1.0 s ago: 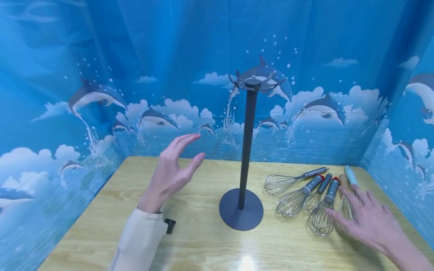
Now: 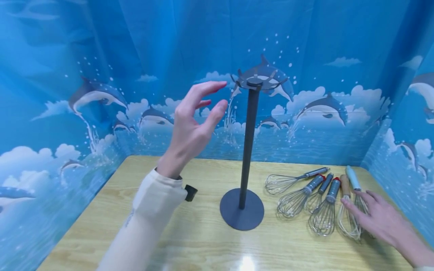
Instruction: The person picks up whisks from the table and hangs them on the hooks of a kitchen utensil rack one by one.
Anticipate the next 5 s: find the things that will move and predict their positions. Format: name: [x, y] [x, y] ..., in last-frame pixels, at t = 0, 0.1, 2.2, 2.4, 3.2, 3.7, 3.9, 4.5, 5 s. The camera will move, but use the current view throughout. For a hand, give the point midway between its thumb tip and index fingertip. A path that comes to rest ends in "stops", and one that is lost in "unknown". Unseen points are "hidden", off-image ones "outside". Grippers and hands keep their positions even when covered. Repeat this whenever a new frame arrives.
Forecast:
mint-handled whisk: [357, 190] [357, 190] hidden [363, 193] [372, 165] [361, 151] [356, 147] [343, 141] [332, 138]
left hand: [224, 95] [227, 92] [257, 82] stops

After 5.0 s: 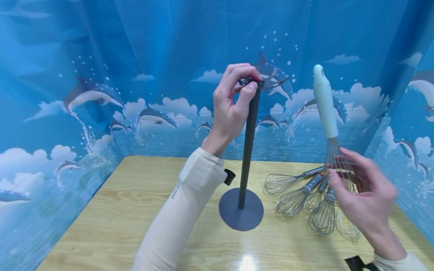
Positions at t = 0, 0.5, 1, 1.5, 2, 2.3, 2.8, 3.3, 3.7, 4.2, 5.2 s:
mint-handled whisk: [332, 138] [319, 138] [311, 139] [303, 138] [287, 139] [278, 137] [274, 136] [266, 132] stops
right hand: [337, 162] [325, 163] [317, 162] [309, 163] [290, 163] [279, 164] [274, 167] [275, 169] [297, 173] [326, 176] [346, 196]

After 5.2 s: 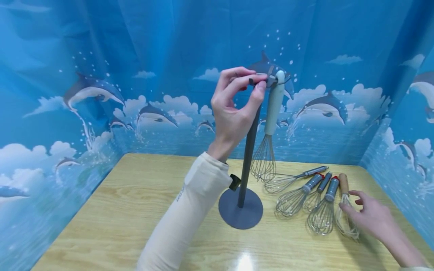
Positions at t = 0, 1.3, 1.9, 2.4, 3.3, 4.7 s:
wooden-handled whisk: [346, 202] [346, 202] [354, 200] [362, 184] [348, 145] [304, 125]
right hand: [345, 196] [341, 203] [354, 194] [366, 182] [350, 163] [309, 144]

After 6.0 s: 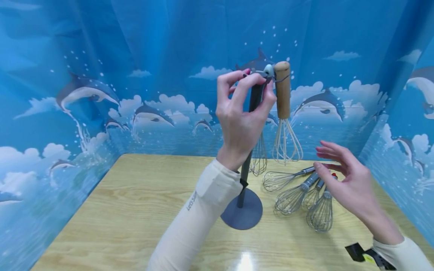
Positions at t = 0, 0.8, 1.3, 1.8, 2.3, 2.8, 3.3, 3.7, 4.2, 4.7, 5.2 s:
steel whisk with red cap: [299, 192] [299, 192] [299, 191] [317, 199] [318, 201] [318, 201] [328, 186] [331, 173] [338, 159] [338, 147] [332, 138]
small steel whisk: [317, 190] [317, 190] [317, 190] [330, 187] stops
steel whisk with red cap: [325, 202] [325, 202] [325, 202] [341, 194] [352, 232] stops
right hand: [318, 154] [315, 178] [286, 190] [304, 208] [311, 205] [309, 202] [321, 186] [329, 173] [336, 164] [337, 157] [331, 149]

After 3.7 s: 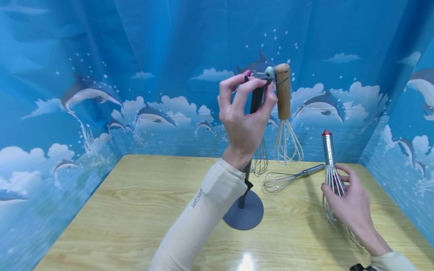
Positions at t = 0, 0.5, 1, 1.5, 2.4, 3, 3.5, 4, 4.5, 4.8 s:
steel whisk with red cap: [331, 173] [338, 159] [337, 147] [331, 138] [311, 136] [308, 133] [297, 137] [279, 136] [268, 130] [268, 130]
left hand: [267, 84] [267, 84] [268, 84] [269, 84] [261, 88] [253, 83] [259, 81] stops
right hand: [330, 174] [337, 165] [337, 157] [331, 149] [313, 147] [311, 145] [297, 148] [281, 150] [287, 154] [304, 154]

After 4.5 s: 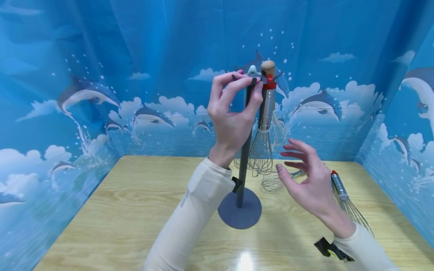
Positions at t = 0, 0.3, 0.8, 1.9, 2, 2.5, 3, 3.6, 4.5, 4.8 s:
small steel whisk: [330, 187] [330, 187] [330, 187] [330, 187] [330, 187] [328, 191] [326, 189] [326, 196] [330, 159] [327, 153]
right hand: [284, 153] [301, 153] [313, 170] [323, 197] [324, 197] [324, 208] [319, 201] [322, 195] [332, 159] [329, 152]

